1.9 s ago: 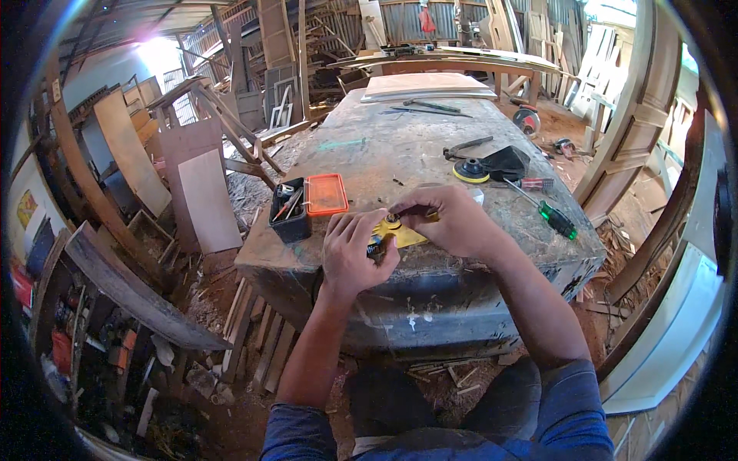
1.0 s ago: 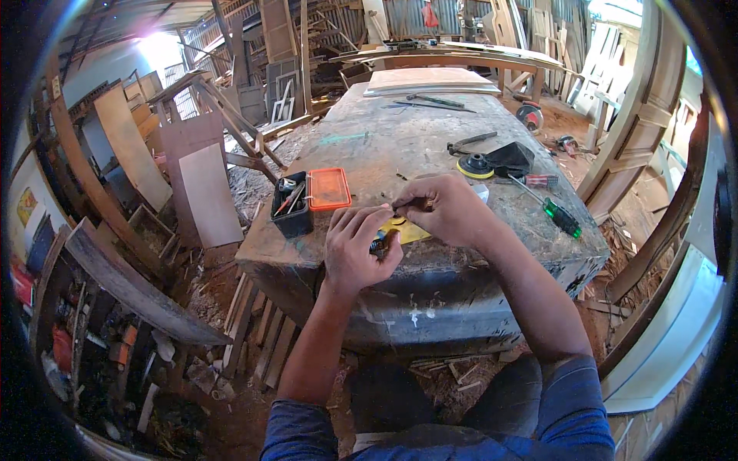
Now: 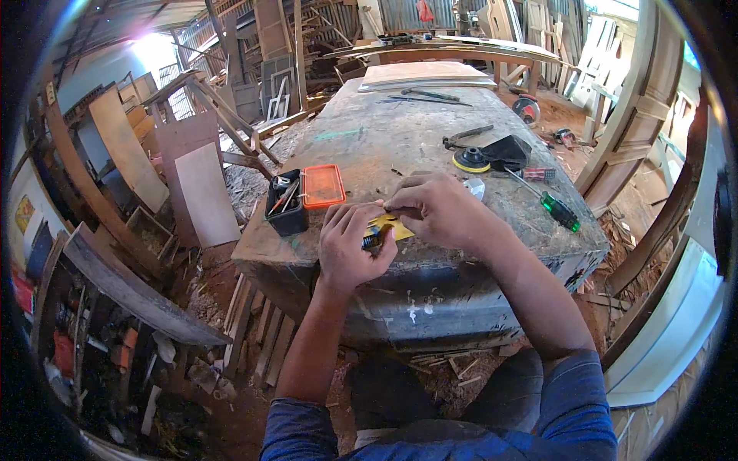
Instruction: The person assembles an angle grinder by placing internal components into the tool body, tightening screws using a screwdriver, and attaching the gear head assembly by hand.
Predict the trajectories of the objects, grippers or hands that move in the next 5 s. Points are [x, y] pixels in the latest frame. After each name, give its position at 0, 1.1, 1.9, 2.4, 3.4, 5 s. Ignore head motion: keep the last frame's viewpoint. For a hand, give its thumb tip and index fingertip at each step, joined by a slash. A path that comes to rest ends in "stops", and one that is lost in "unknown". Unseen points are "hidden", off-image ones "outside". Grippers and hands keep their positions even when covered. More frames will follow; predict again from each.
yellow angle grinder: [398, 228] [400, 225] [418, 218] [417, 216] [428, 214] [426, 212]
red and gray handled screwdriver: [532, 174] [532, 174] [532, 174] [532, 174] [524, 170] [417, 131]
left hand: [386, 229]/[380, 210] [374, 219]/[366, 203] [373, 211]/[366, 208] [367, 204]/[362, 208] [375, 204]/[368, 209] [377, 201]/[375, 200]
right hand: [404, 219]/[393, 207] [392, 223]/[387, 210] [389, 224]/[387, 209] [389, 221]/[387, 208] [534, 180]/[531, 166] [424, 114]/[427, 103]

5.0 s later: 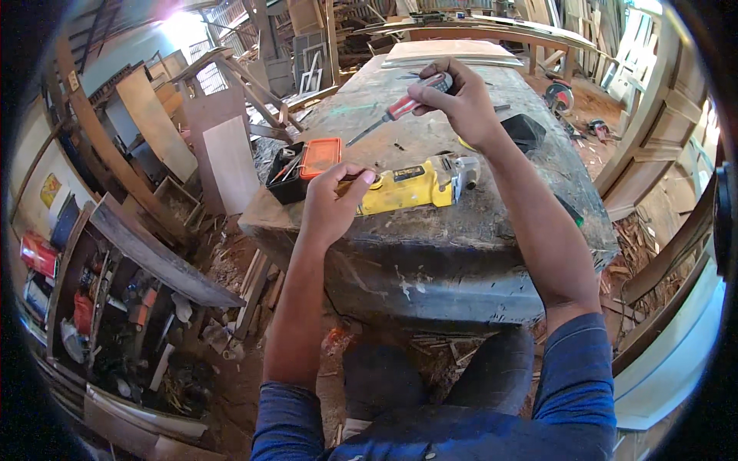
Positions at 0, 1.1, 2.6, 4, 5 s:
left hand: [368, 174]/[369, 173] [311, 146]/[316, 143] [381, 144]/[379, 151] [366, 180]/[365, 165] [364, 181]/[363, 166]
right hand: [413, 88]/[421, 78] [418, 95]/[411, 78] [398, 113]/[397, 75] [389, 110]/[404, 67] [394, 109]/[404, 62]

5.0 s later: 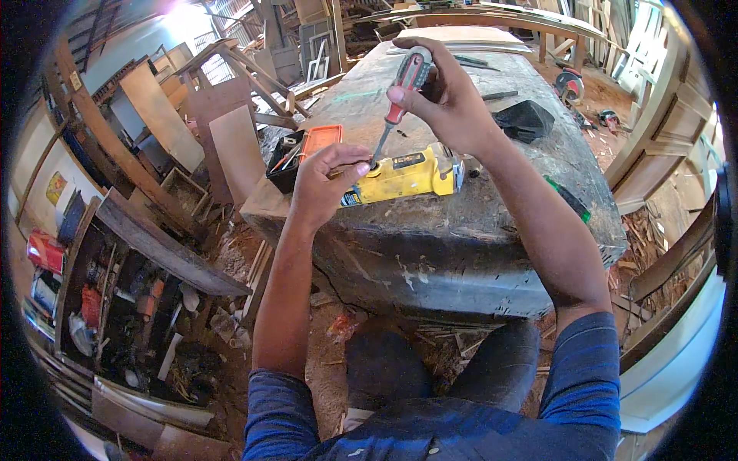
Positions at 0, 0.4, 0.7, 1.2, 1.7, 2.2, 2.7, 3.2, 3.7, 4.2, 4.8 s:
yellow angle grinder: [401, 179] [401, 177] [401, 175] [402, 175] [404, 173] [394, 187] [377, 185] [371, 151] [339, 134] [409, 177] [393, 185]
red and gray handled screwdriver: [401, 98] [404, 96] [406, 97] [408, 99] [422, 82] [457, 111] [481, 135] [498, 153] stops
left hand: [364, 169]/[363, 153] [355, 172]/[356, 163] [358, 172]/[357, 165] [362, 172]/[362, 164] [369, 171]/[370, 164] [363, 151]/[356, 157] [355, 153]/[350, 143] [318, 145]/[317, 135] [287, 132]/[285, 121] [366, 172]/[367, 165] [374, 180]/[373, 166]
right hand: [390, 94]/[400, 46] [393, 89]/[406, 52] [396, 85]/[410, 54] [398, 86]/[407, 53] [390, 116]/[390, 101] [417, 203]/[446, 190] [515, 147]/[527, 128] [501, 428]/[505, 427] [476, 396]/[478, 394] [512, 302]/[518, 289] [397, 169]/[394, 162]

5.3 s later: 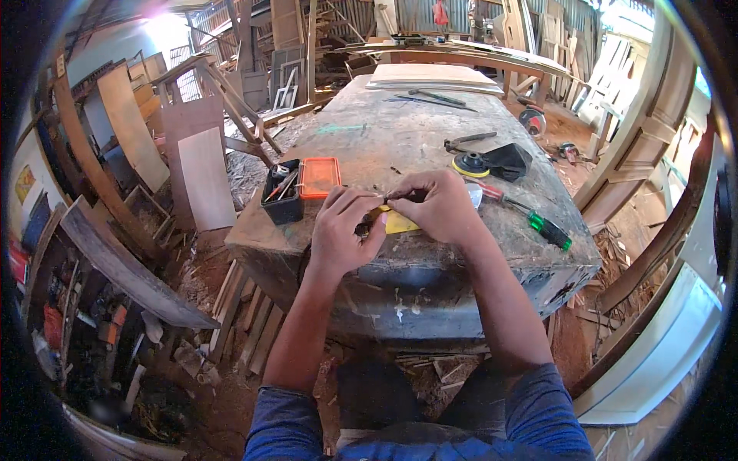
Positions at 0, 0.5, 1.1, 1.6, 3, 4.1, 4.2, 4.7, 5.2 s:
yellow angle grinder: [399, 220] [398, 220] [395, 216] [417, 208] [409, 214] [415, 209] stops
red and gray handled screwdriver: [490, 190] [490, 190] [490, 190] [490, 190] [380, 138] [378, 139] [379, 141] [382, 145] [388, 141]
left hand: [380, 215]/[380, 202] [376, 210]/[376, 200] [375, 207]/[372, 195] [377, 203]/[377, 196] [376, 202]/[377, 198] [374, 204]/[374, 194] [375, 206]/[376, 194] [382, 207]/[375, 181] [385, 209]/[377, 182]
right hand: [397, 203]/[396, 196] [397, 204]/[395, 194] [391, 207]/[383, 195] [487, 170]/[485, 162] [381, 155]/[386, 77] [362, 105]/[350, 87] [354, 106]/[354, 92] [376, 133]/[366, 123] [356, 110]/[387, 92]

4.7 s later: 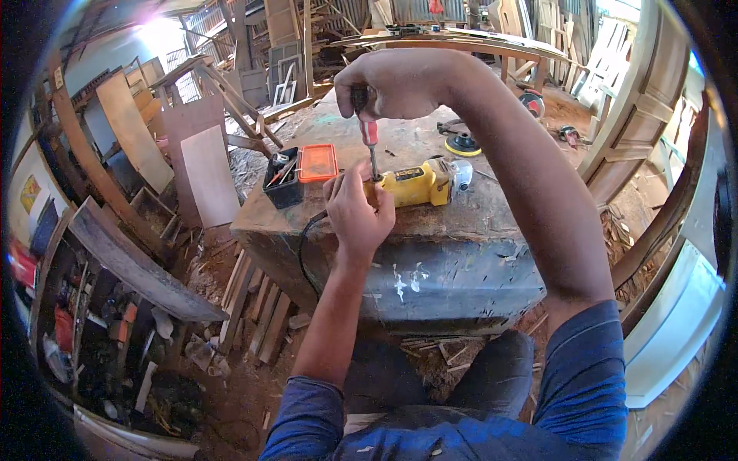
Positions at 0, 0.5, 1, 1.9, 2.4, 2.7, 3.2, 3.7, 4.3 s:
left hand: [376, 187]/[367, 162] [378, 188]/[370, 163] [375, 189]/[366, 159] [376, 190]/[368, 162] [381, 167]/[374, 168] [370, 170]/[364, 169] [373, 169]/[364, 167] [373, 172]/[366, 166] [379, 172]/[373, 172]
right hand: [363, 116]/[354, 108] [344, 97]/[374, 80] [360, 112]/[360, 97] [353, 123]/[366, 116] [355, 116]/[374, 107] [328, 92]/[349, 78] [343, 115]/[357, 100] [350, 111]/[363, 97] [346, 114]/[378, 103]

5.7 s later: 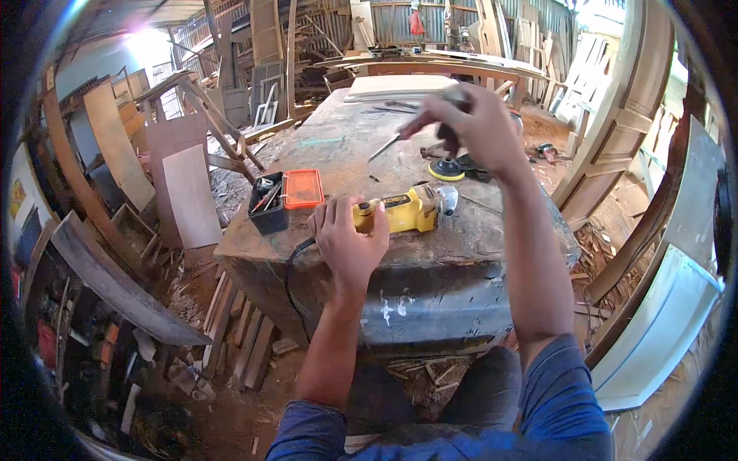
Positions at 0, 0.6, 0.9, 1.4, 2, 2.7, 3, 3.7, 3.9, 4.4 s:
yellow angle grinder: [395, 213] [398, 213] [386, 194] [390, 198] [388, 208] [395, 202] stops
red and gray handled screwdriver: [417, 124] [505, 186] [497, 187] [497, 188] [496, 190] [496, 190] [505, 185] [383, 146] [377, 142] [369, 141]
left hand: [375, 206]/[362, 200] [386, 222]/[370, 203] [378, 201]/[355, 191] [384, 209]/[363, 181] [391, 206]/[370, 202] [390, 225]/[376, 190] [378, 222]/[364, 196] stops
right hand: [416, 102]/[422, 117] [508, 198]/[519, 185] [501, 201]/[510, 186] [502, 201]/[511, 185] [504, 201]/[511, 184] [504, 201]/[511, 184] [518, 192]/[527, 175] [388, 135]/[381, 90] [381, 134]/[366, 94] [379, 127]/[358, 89]

